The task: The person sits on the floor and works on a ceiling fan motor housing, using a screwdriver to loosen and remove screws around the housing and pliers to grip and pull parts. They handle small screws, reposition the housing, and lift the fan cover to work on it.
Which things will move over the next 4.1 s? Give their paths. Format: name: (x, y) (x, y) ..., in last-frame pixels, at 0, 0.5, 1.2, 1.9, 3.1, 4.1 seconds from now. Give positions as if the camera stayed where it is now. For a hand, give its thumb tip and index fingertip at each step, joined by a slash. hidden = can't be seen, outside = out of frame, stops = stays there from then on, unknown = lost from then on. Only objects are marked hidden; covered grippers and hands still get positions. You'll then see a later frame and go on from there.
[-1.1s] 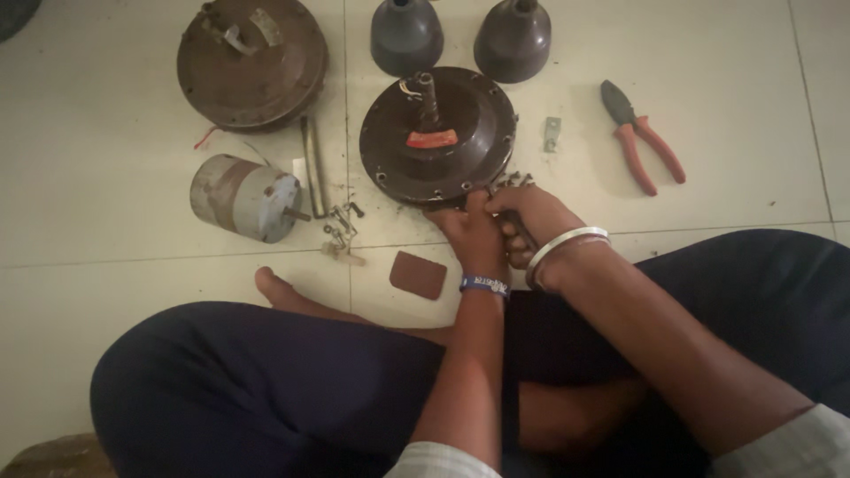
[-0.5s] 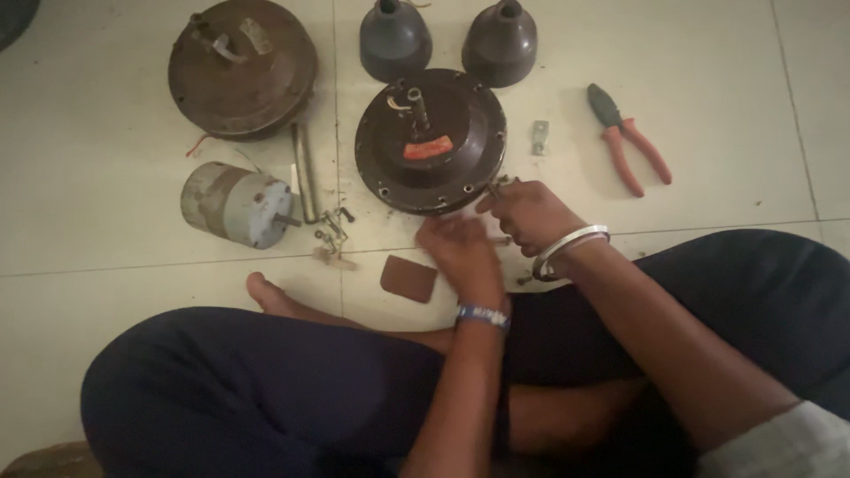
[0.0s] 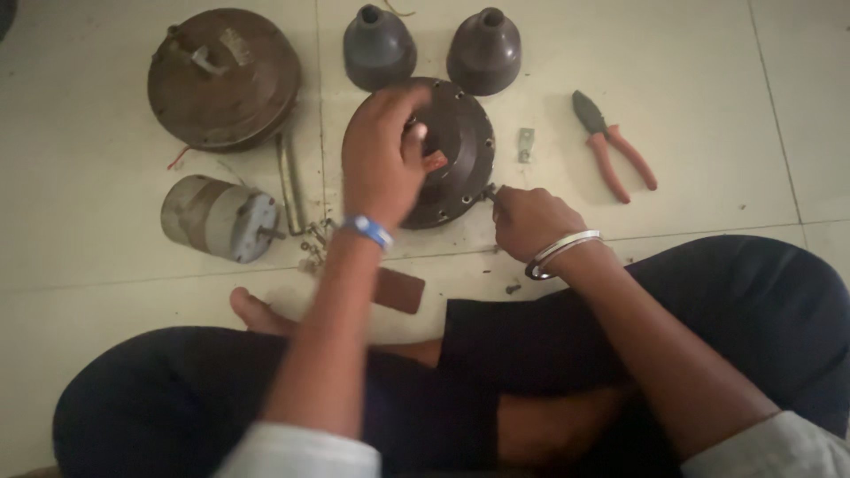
dark brown fan motor housing with red label: (420, 153) (424, 153) (431, 153) (432, 155) (437, 115) (433, 147)
long dark screwdriver: (495, 197) (511, 201) (572, 192) (584, 76) (547, 58) (450, 121)
left hand: (419, 126)/(417, 86) (421, 123)/(419, 116) (427, 119)/(419, 119) (433, 115)/(409, 139) (381, 123)/(399, 137) (382, 131)/(385, 152)
right hand: (502, 216)/(503, 215) (524, 214)/(528, 219) (605, 215)/(608, 225) (548, 120)/(545, 129) (476, 125)/(485, 105) (444, 209)/(474, 171)

